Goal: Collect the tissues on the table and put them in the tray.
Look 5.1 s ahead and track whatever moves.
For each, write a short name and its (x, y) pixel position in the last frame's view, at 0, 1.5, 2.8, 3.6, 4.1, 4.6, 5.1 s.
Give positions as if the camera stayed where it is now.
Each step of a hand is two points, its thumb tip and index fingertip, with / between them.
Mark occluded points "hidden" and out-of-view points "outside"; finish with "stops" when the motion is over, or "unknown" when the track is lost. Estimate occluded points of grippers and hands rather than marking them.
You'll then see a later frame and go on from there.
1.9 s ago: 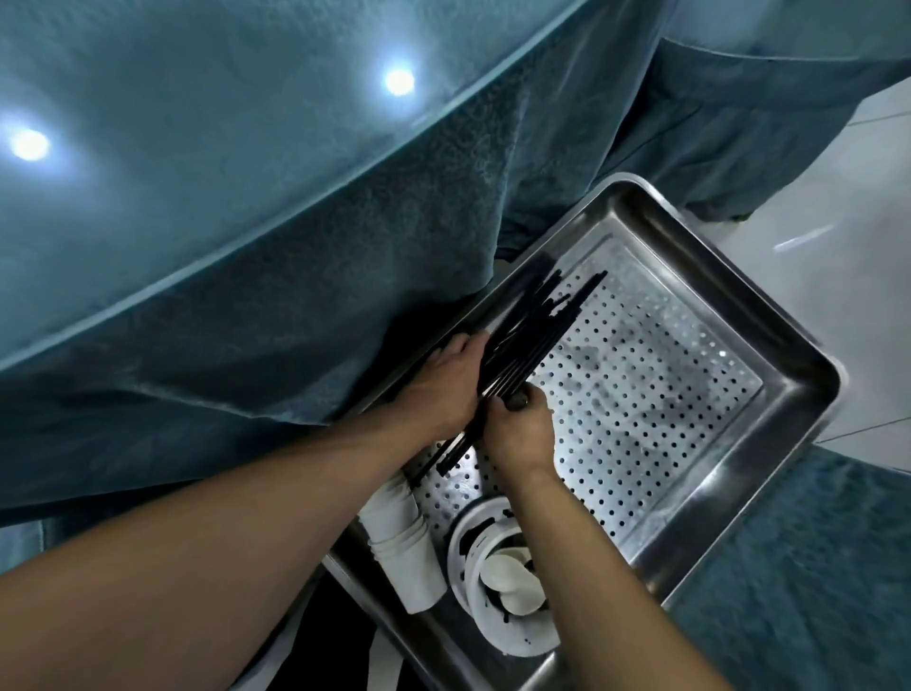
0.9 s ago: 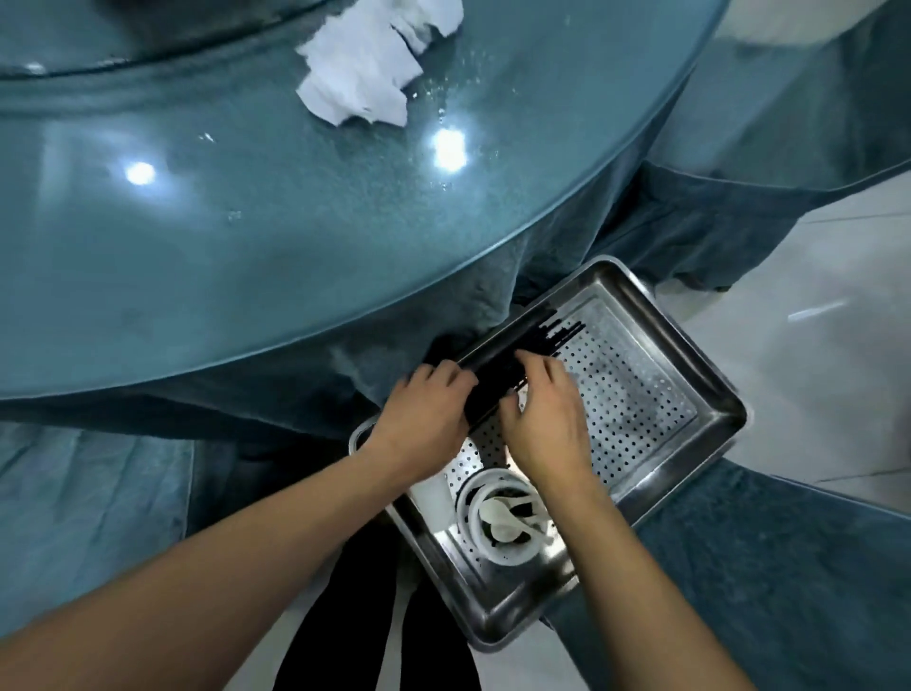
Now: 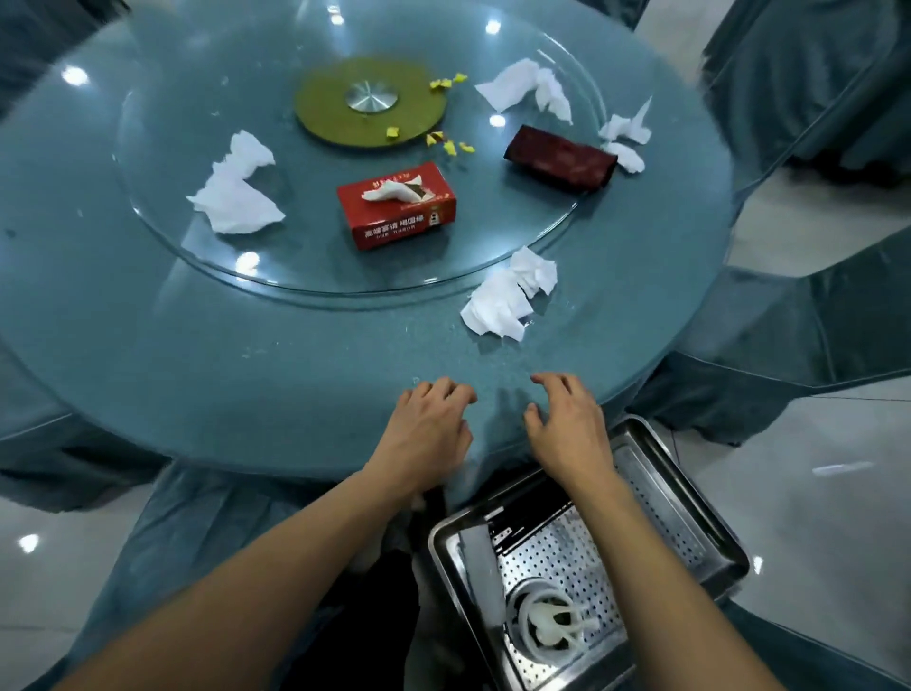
crumpled white tissue: (508, 293) (496, 297) (322, 273) (317, 264) (357, 281) (413, 276) (423, 266)
torn white tissue: (235, 189) (235, 189) (241, 179) (256, 201) (286, 263) (342, 280) (359, 282)
left hand: (461, 426)/(465, 407) (454, 345)/(465, 326) (236, 218)/(234, 157) (239, 214)/(249, 200) (273, 270)/(279, 267) (324, 291)/(334, 283) (344, 295)/(349, 283)
right hand: (531, 408)/(536, 379) (486, 311)/(507, 262) (337, 292)/(330, 260) (314, 271)/(322, 257) (373, 284)/(366, 275) (430, 275)/(425, 261) (437, 271)/(437, 258)

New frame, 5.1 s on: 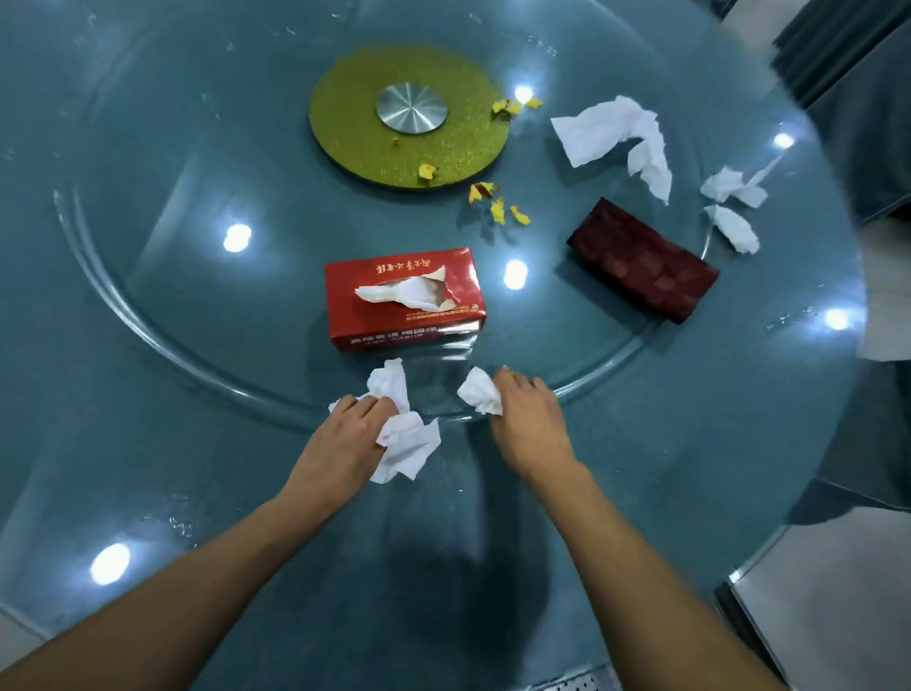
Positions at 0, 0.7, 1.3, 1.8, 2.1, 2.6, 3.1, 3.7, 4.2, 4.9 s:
crumpled white tissue: (481, 390) (490, 375) (571, 339) (604, 265) (532, 266) (498, 338) (557, 352) (617, 376) outside outside
torn white tissue: (397, 425) (435, 410) (495, 362) (536, 324) (487, 337) (451, 353) (503, 361) (549, 388) (574, 669) outside
large flat white tissue: (602, 130) (602, 130) (602, 130) (602, 130) (485, 261) (452, 305) (504, 360) (537, 384) (569, 579) outside
small twisted white tissue: (651, 165) (651, 165) (651, 165) (497, 290) (474, 316) (445, 354) hidden hidden hidden hidden
left hand: (376, 441)/(386, 435) (402, 424)/(417, 409) (467, 370)/(472, 354) (500, 322)/(539, 273) (467, 359)/(477, 323) (453, 356)/(449, 309) (488, 377)/(491, 349) (527, 389)/(542, 358) (537, 622)/(568, 596) outside
right hand: (502, 409)/(501, 385) (513, 394)/(504, 375) (596, 351)/(580, 336) (588, 278)/(595, 273) (542, 280)/(525, 258) (499, 350)/(482, 327) (556, 362)/(551, 339) (619, 390)/(615, 362) outside/(671, 663) outside

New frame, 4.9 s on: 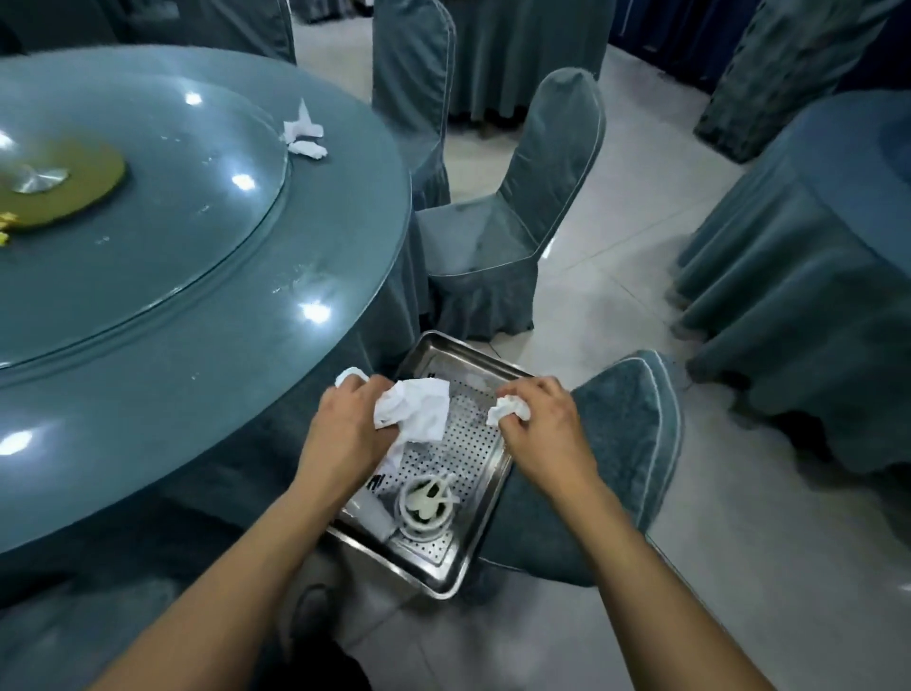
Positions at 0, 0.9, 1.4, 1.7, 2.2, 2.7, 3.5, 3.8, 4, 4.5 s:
crumpled white tissue: (508, 410) (644, 318) (601, 253) (559, 258) (474, 324) (435, 403) hidden hidden hidden hidden
torn white tissue: (394, 413) (556, 380) (550, 333) (537, 339) (480, 383) (454, 451) (457, 464) stops
large flat white tissue: (421, 406) (571, 366) (551, 322) (531, 330) (473, 378) (434, 454) (433, 476) stops
left hand: (388, 424)/(390, 387) (570, 369)/(556, 346) (572, 313)/(549, 303) (557, 315)/(531, 314) (480, 354)/(469, 374) (455, 415)/(445, 437) (414, 314)/(398, 323) (390, 252)/(375, 258) (377, 218)/(363, 220) (347, 155)/(335, 162)
right hand: (507, 413)/(496, 392) (647, 315)/(630, 309) (605, 252)/(591, 251) (561, 257)/(554, 261) (478, 316)/(468, 327) (438, 397)/(427, 406) (411, 299)/(389, 308) (381, 235)/(360, 237) (370, 196)/(350, 197) (329, 125)/(317, 125)

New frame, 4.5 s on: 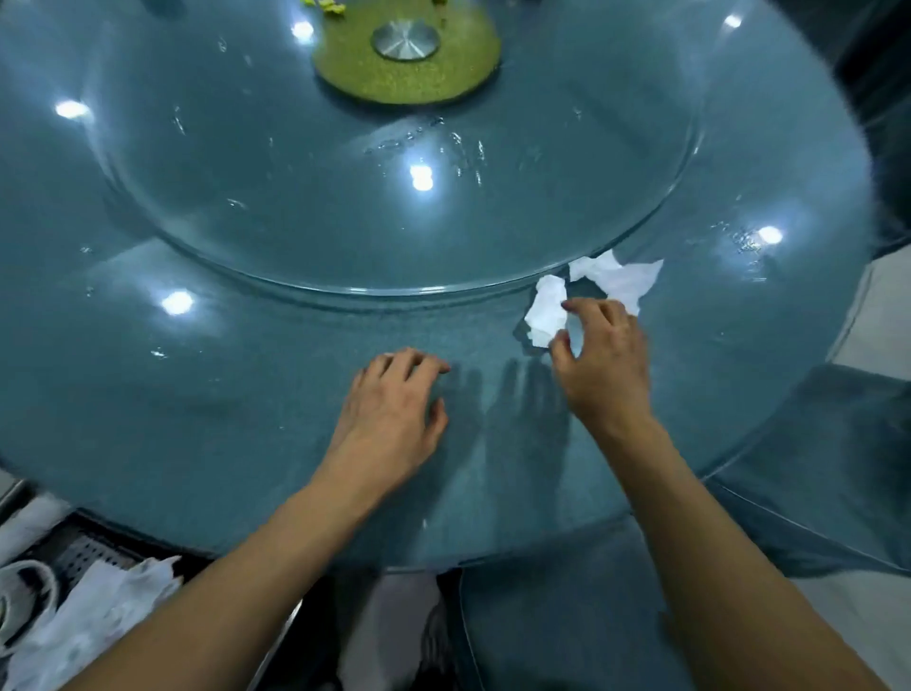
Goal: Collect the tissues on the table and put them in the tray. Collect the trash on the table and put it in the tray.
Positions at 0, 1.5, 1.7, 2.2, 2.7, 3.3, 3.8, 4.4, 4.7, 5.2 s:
small white tissue wad: (547, 309) (231, 452) (128, 526) (53, 642) (93, 667) (93, 667) hidden hidden hidden hidden
pointed white tissue: (619, 278) (262, 460) (169, 516) (91, 616) (140, 607) (140, 607) hidden hidden hidden hidden
round glass turntable: (406, 41) (406, 41) (406, 41) (406, 41) (406, 41) (406, 41) (406, 41) (406, 41) (389, 3) (393, 20)
left hand: (435, 403)/(438, 377) (185, 472)/(185, 465) (75, 562)/(58, 553) outside outside outside (203, 343)/(202, 308) (319, 332)/(307, 279) (348, 326)/(346, 283) (311, 306)/(312, 255)
right hand: (564, 337)/(567, 311) (202, 461)/(191, 448) (118, 520)/(101, 509) outside outside outside/(5, 443) (291, 323)/(288, 289) (405, 328)/(403, 268) (441, 312)/(444, 261) (549, 289)/(564, 249)

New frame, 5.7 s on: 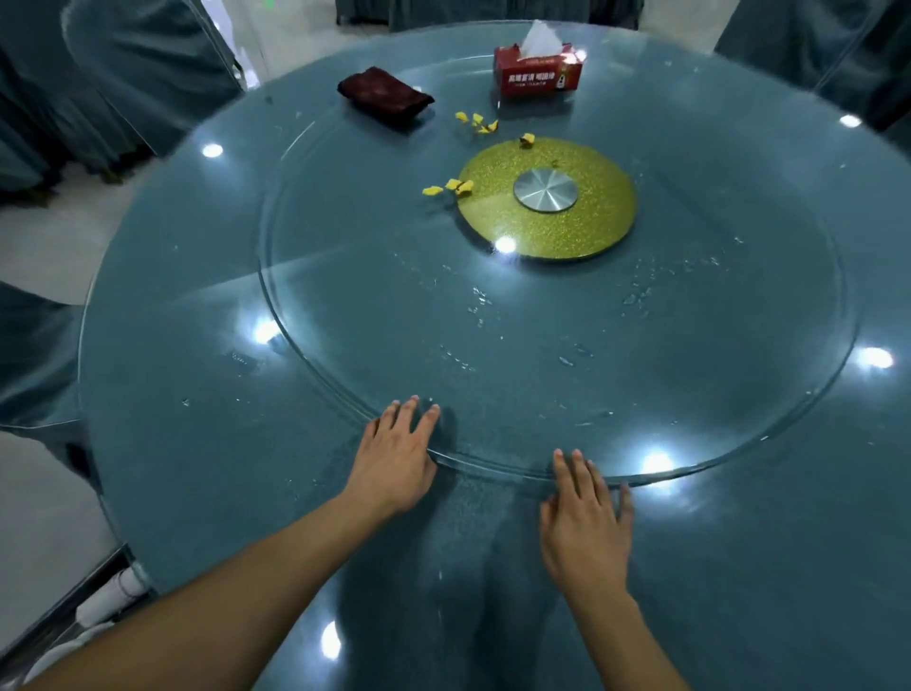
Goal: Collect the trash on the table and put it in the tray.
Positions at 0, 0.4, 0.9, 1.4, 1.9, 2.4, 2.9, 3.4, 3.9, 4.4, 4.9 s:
yellow food scraps: (453, 187) (453, 187) (453, 187) (453, 187) (530, 260) (533, 281) (480, 272) (492, 279) (416, 288) (418, 302) (430, 305)
yellow-brown food scraps: (477, 123) (477, 123) (477, 123) (477, 123) (477, 123) (477, 123) (477, 123) (477, 123) (477, 123) (445, 237) (457, 244)
left hand: (429, 451)/(433, 398) (423, 410)/(429, 363) (418, 349)/(418, 317) (438, 304)/(432, 284) (484, 333)/(473, 311) (456, 294)/(461, 287) (412, 256)/(421, 255) (405, 282)/(405, 276) (410, 274)/(427, 266) (407, 282)/(435, 283) (420, 285)/(450, 288)
right hand: (550, 504)/(557, 473) (580, 451)/(595, 420) (506, 341)/(512, 312) (507, 275)/(513, 233) (527, 266)/(523, 251) (538, 289)/(527, 283) (482, 281)/(471, 271) (495, 301)/(484, 291) (416, 273)/(414, 262) (465, 288)/(453, 257) (475, 290)/(468, 284)

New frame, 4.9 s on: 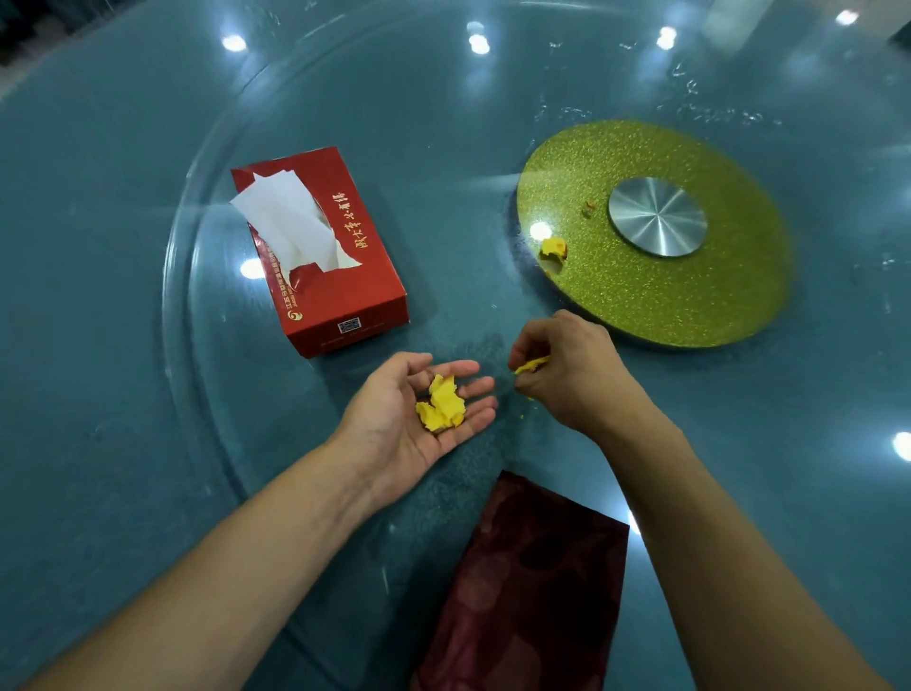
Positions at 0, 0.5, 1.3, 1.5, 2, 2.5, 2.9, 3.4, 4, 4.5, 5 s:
yellow food scraps: (441, 405) (467, 392) (475, 389) (465, 402) (449, 495) (429, 541) (393, 578) (370, 624) (351, 639) (307, 661) outside
yellow-brown food scraps: (532, 366) (538, 343) (489, 373) (479, 389) (466, 497) (442, 556) (406, 608) (375, 663) (339, 668) (291, 689) outside
single yellow food scrap: (552, 248) (552, 248) (556, 267) (556, 310) (557, 443) (496, 482) (417, 549) (381, 574) (365, 587) (336, 600) (321, 630)
left hand: (432, 361)/(482, 375) (455, 354)/(500, 366) (476, 353)/(510, 358) (466, 361)/(502, 370) (448, 431)/(486, 444) (432, 467)/(469, 471) (411, 486)/(439, 502) (394, 529)/(426, 532) (386, 539)/(422, 528) (358, 552)/(391, 552) (342, 578)/(379, 577)
right hand: (522, 377)/(514, 368) (525, 357)/(516, 346) (553, 286)/(547, 243) (567, 329)/(556, 290) (568, 456)/(552, 411) (505, 484)/(500, 465) (406, 558)/(404, 527) (560, 515)/(552, 501) (376, 604)/(381, 589) (485, 536)/(477, 499) (485, 552)/(480, 541)

